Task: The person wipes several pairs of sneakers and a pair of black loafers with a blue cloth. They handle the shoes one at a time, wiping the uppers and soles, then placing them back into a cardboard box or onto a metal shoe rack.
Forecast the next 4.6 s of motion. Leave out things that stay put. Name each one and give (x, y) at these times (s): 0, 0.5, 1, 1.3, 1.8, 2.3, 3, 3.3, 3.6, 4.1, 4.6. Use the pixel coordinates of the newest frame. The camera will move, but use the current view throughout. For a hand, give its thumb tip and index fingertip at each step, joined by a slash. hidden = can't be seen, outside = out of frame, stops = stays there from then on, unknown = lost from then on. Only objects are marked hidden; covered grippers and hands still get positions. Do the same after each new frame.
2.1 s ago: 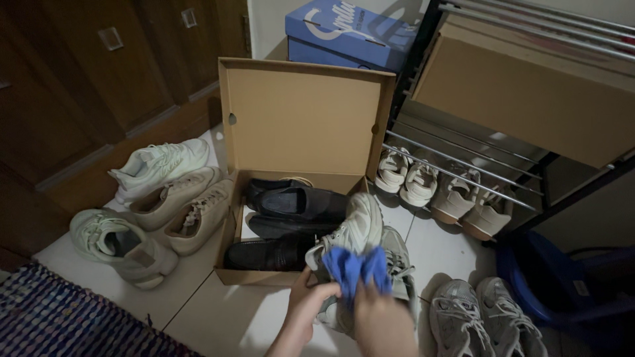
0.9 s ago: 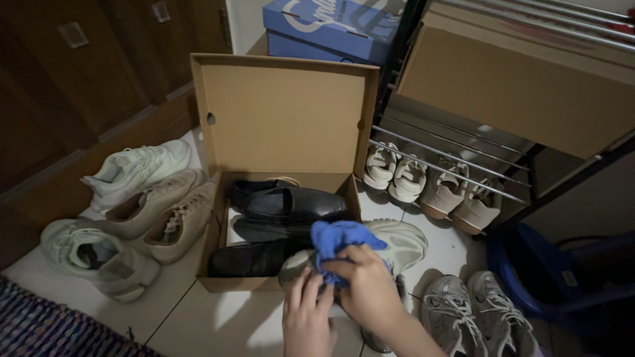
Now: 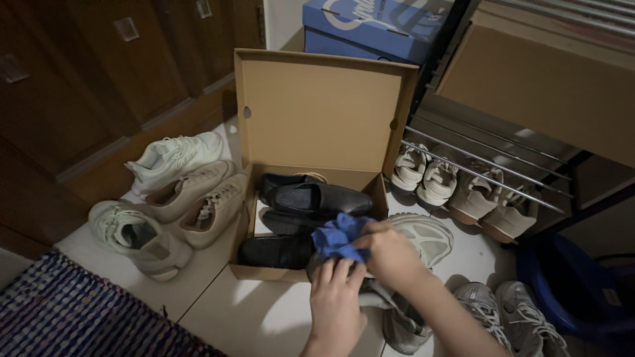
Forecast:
blue cloth: (340, 238) (394, 217) (375, 216) (429, 210) (351, 223) (431, 215) (416, 225) (426, 241) (436, 258) (402, 220) (366, 267)
grey mesh running sneaker: (392, 253) (371, 261) (375, 263) (379, 259) (386, 260) (377, 256) (379, 262) (377, 257) (381, 249) (367, 266) (365, 241)
left hand: (354, 305)/(362, 263) (353, 294)/(360, 250) (352, 306)/(360, 260) (352, 304)/(361, 258) (353, 302)/(360, 258) (352, 300)/(358, 252) (350, 293)/(355, 248) (352, 289)/(351, 242) (359, 287)/(340, 236) (363, 276)/(353, 270) (341, 262)/(342, 268)
right hand: (371, 257)/(356, 246) (414, 252)/(400, 220) (397, 254)/(378, 228) (421, 240)/(426, 220) (372, 257)/(354, 242) (442, 250)/(438, 219) (441, 253)/(423, 233) (434, 281)/(426, 246) (452, 282)/(452, 250) (406, 252)/(407, 226) (394, 317)/(369, 285)

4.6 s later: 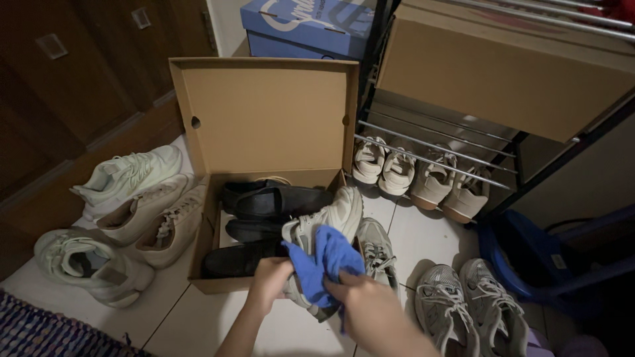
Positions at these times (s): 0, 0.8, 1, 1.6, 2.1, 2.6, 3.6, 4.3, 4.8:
blue cloth: (325, 263) (310, 278) (310, 233) (316, 237) (320, 268) (332, 292) (387, 294) (472, 282) (471, 256)
grey mesh running sneaker: (325, 238) (323, 229) (325, 242) (316, 250) (322, 226) (316, 235) (348, 279) (401, 235) (429, 250)
left hand: (302, 261)/(306, 267) (297, 253)/(306, 260) (304, 258)/(307, 266) (303, 261)/(307, 272) (303, 258)/(304, 260) (307, 259)/(308, 265) (334, 291)/(353, 297) (428, 273)/(409, 261) (423, 259)/(394, 255)
right hand: (356, 308)/(331, 280) (348, 281)/(331, 256) (319, 252)/(325, 228) (343, 244)/(335, 227) (348, 302)/(333, 278) (358, 331)/(343, 308) (397, 286)/(376, 283) (439, 322)/(460, 280) (436, 282)/(463, 260)

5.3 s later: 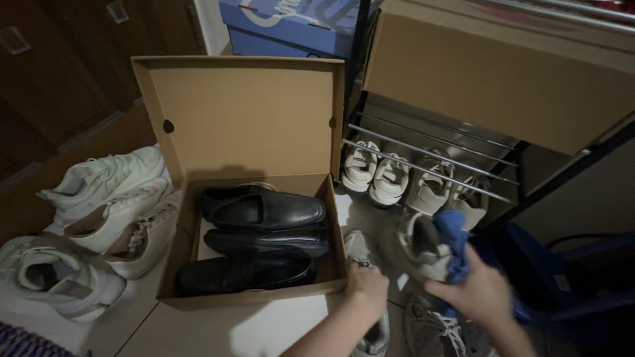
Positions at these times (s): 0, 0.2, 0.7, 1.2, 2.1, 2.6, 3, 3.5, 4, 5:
blue cloth: (453, 248) (433, 250) (423, 246) (322, 255) (353, 245) (473, 260) (522, 252) (556, 236) (505, 183) (176, 105)
grey mesh running sneaker: (422, 250) (402, 248) (392, 242) (356, 229) stops
grey mesh running sneaker: (365, 293) (362, 296) (357, 304) (360, 298) (363, 291) stops
cream lace-up sneaker: (144, 238) (144, 238) (144, 238) (144, 238) (167, 226) (133, 201) (286, 209) (434, 232) (435, 205) (180, 165)
cream lace-up sneaker: (114, 216) (114, 216) (114, 216) (114, 216) (128, 213) (84, 200) (234, 197) (385, 236) (384, 214) (154, 216)
left hand: (378, 293)/(375, 289) (367, 298)/(368, 289) (371, 305)/(380, 279) (148, 233)/(136, 221) (148, 226)/(137, 231) (99, 211)/(82, 213) (236, 200)/(239, 189) (419, 203)/(415, 215) (421, 176)/(410, 190) (164, 159)/(183, 167)
right hand: (430, 288)/(458, 244) (402, 275)/(433, 243) (406, 280)/(433, 252) (323, 232)/(342, 205) (360, 233)/(372, 226) (479, 246)/(486, 218) (523, 233)/(528, 214) (568, 209)/(549, 185) (496, 174)/(484, 149) (183, 124)/(185, 112)

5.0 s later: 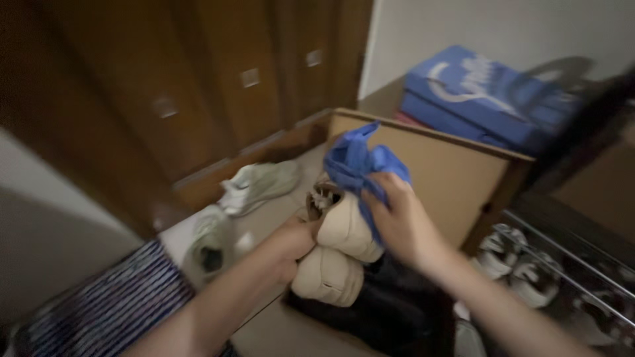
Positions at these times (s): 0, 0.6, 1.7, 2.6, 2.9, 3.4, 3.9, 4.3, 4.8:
blue cloth: (365, 171) (290, 236) (329, 225) (475, 262) (511, 251) (426, 245) (459, 247) (479, 261) (421, 240)
cream lace-up sneaker: (347, 220) (276, 260) (317, 253) (426, 287) (413, 267) (379, 291) (407, 278) (416, 273) (396, 294)
cream lace-up sneaker: (325, 270) (228, 296) (242, 318) stops
left hand: (339, 213)/(344, 217) (270, 259)/(260, 251) (301, 246)/(294, 251) (443, 292)/(410, 255) (394, 285)/(375, 270) (373, 298)/(359, 285) (382, 315)/(377, 293) (375, 308)/(374, 305) (375, 310)/(368, 313)
right hand: (368, 191)/(368, 176) (272, 319)/(286, 269) (316, 294)/(325, 253) (457, 323)/(458, 259) (541, 273)/(519, 242) (420, 292)/(420, 277) (446, 282)/(451, 271) (473, 255)/(472, 253) (425, 277)/(408, 255)

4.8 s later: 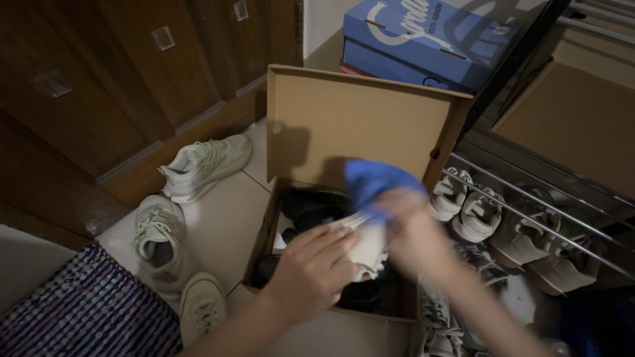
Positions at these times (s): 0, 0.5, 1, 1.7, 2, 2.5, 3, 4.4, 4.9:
blue cloth: (382, 186) (341, 212) (365, 195) (440, 232) (399, 192) (358, 224) (370, 209) (398, 222) (464, 247)
cream lace-up sneaker: (365, 243) (355, 243) (344, 252) (361, 248) (341, 234) (328, 251) (349, 249) (377, 237) (398, 242)
left hand: (347, 263)/(340, 267) (328, 251)/(326, 249) (324, 254)/(312, 241) (317, 247)/(313, 237) (318, 235)/(317, 228) (324, 234)/(322, 227) (341, 234)/(342, 225) (358, 218)/(359, 224) (363, 312)/(359, 249)
right hand: (390, 222)/(371, 204) (360, 246)/(339, 230) (385, 241)/(368, 214) (445, 224)/(448, 207) (414, 200)/(411, 176) (359, 253)/(359, 234) (385, 232)/(394, 219) (381, 274)/(396, 210) (464, 224)/(436, 192)

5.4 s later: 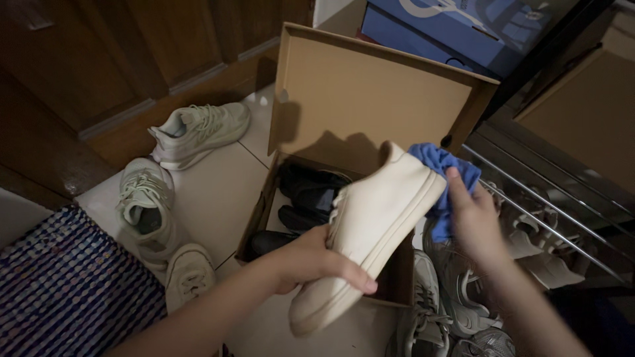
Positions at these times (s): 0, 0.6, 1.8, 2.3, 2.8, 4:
blue cloth: (446, 180) (405, 195) (400, 237) (415, 208) (421, 187) (392, 248)
cream lace-up sneaker: (369, 236) (349, 252) (356, 251) (355, 259) (359, 249) (356, 243)
left hand: (365, 288)/(368, 240) (373, 271)/(368, 258) (375, 273)/(371, 263) (379, 266)/(377, 260) (380, 263)/(374, 256) (373, 282)/(375, 260)
right hand: (457, 168)/(448, 171) (415, 216)/(407, 203) (404, 257)/(394, 248) (424, 232)/(417, 219) (432, 215)/(422, 202) (397, 267)/(393, 250)

